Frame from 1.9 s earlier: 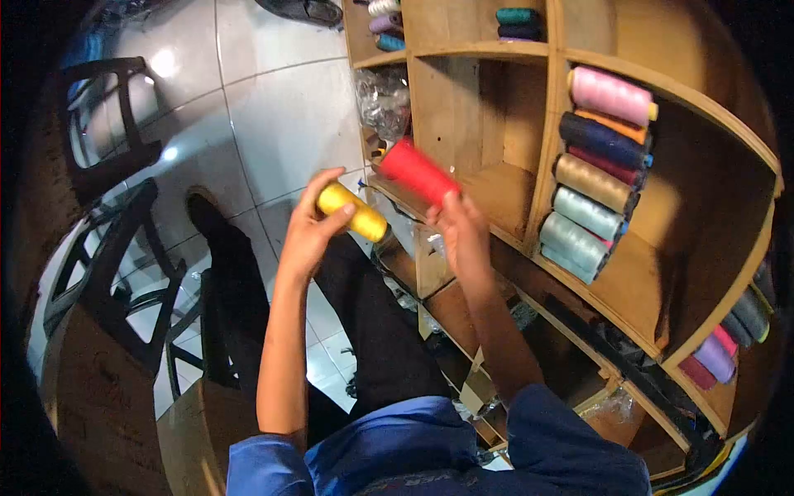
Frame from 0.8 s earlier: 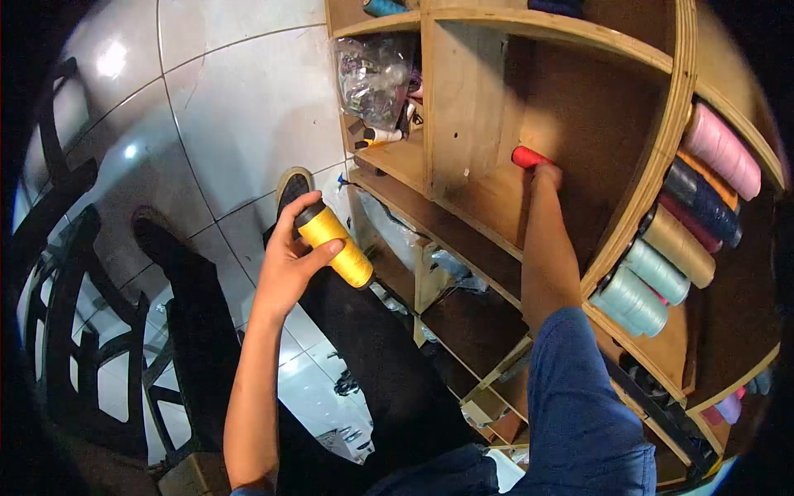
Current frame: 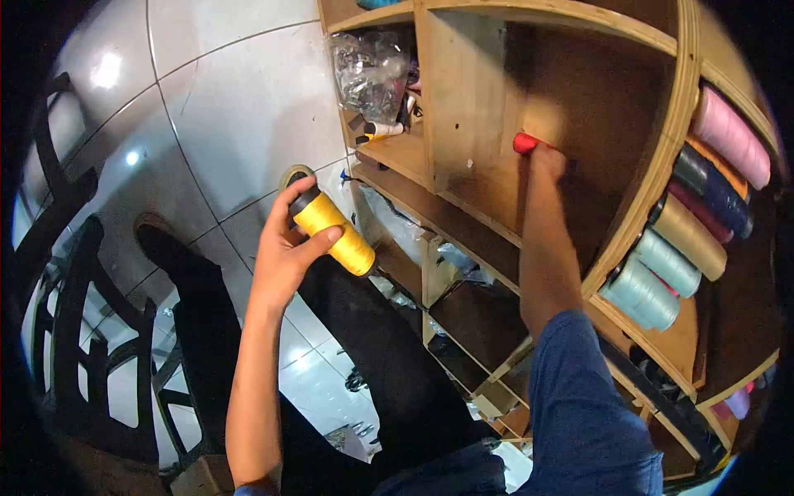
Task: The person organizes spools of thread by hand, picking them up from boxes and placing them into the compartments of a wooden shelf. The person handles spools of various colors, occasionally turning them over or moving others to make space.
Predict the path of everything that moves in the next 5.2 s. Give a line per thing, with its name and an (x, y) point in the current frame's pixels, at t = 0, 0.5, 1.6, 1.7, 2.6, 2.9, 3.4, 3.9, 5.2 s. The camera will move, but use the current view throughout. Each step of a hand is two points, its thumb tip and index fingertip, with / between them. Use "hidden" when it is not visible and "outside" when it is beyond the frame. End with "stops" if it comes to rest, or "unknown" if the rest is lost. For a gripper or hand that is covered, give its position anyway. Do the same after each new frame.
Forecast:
yellow thread spool: (334, 232) (324, 205) (544, 132) (540, 132) (556, 133) stops
left hand: (340, 230)/(313, 182) (313, 199)/(292, 177) (317, 209)/(269, 162) (317, 209)/(269, 162) (301, 207)/(276, 158) (263, 216)/(255, 167) (183, 487)/(119, 457) unknown
right hand: (541, 141)/(548, 153) (362, 220)/(362, 185) (565, 129)/(562, 142) (561, 127)/(562, 143) (531, 103)/(537, 96) (468, 73)/(457, 53) (416, 310)/(386, 286) unknown

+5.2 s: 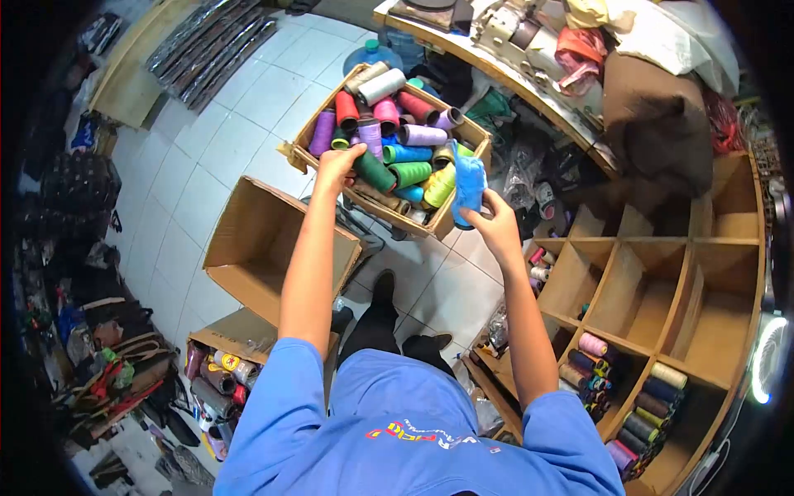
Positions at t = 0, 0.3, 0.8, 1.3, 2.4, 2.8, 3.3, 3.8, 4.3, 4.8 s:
blue thread spool in plastic wrap: (468, 188) (510, 244) (539, 323) (541, 373) (558, 378) (557, 375) (559, 378) (555, 369) stops
dark green thread spool: (373, 171) (363, 179) (477, 263) (567, 320) (486, 325) (487, 319) (493, 321) (508, 316) (507, 308) (502, 303)
left hand: (365, 145)/(359, 157) (347, 159)/(342, 159) (444, 270)/(452, 211) (547, 325)/(561, 282) (481, 315)/(482, 311) (483, 309)/(481, 304) (488, 311)/(487, 307) (496, 316)/(503, 304) (496, 310)/(500, 298) (494, 298)/(494, 289)
right hand: (463, 212)/(472, 189) (501, 263)/(506, 246) (527, 333)/(535, 319) (529, 377)/(536, 370) (555, 372)/(552, 382) (558, 370)/(553, 377) (557, 372)/(554, 375) (513, 317)/(517, 312) (513, 314)/(512, 313) (502, 324)/(508, 321)

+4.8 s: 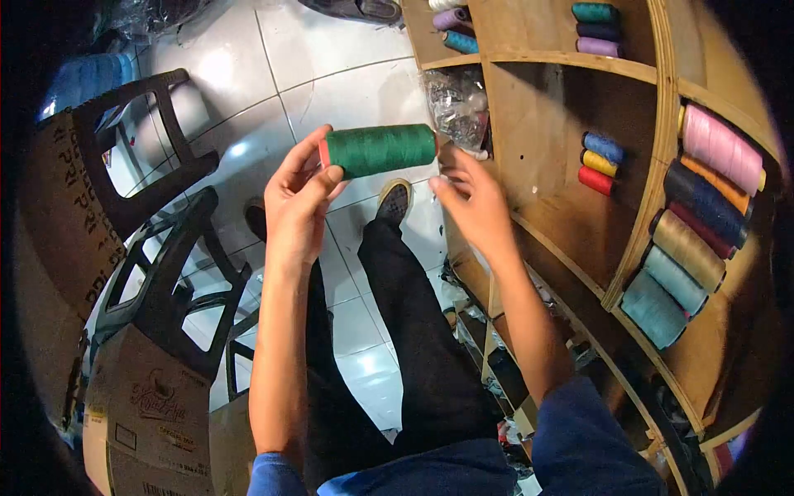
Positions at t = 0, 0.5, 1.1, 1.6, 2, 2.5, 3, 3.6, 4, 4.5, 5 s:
dark green thread spool: (378, 149) (549, 123) (603, 130) stops
lime yellow thread spool: hidden hidden hidden hidden hidden hidden hidden hidden hidden (347, 211) (600, 122)
bright green thread spool: hidden hidden hidden hidden hidden hidden hidden hidden hidden (168, 419) (430, 196)
left hand: (334, 170)/(326, 132) (472, 168)/(451, 133) (447, 215)/(436, 182) (420, 190)/(411, 164) (389, 186)/(380, 163) (354, 218)/(351, 171) unknown
right hand: (433, 181)/(444, 152) (570, 140)/(578, 129) (616, 129)/(625, 145) (611, 126)/(624, 139) (607, 129)/(624, 142) (553, 105)/(565, 91) unknown

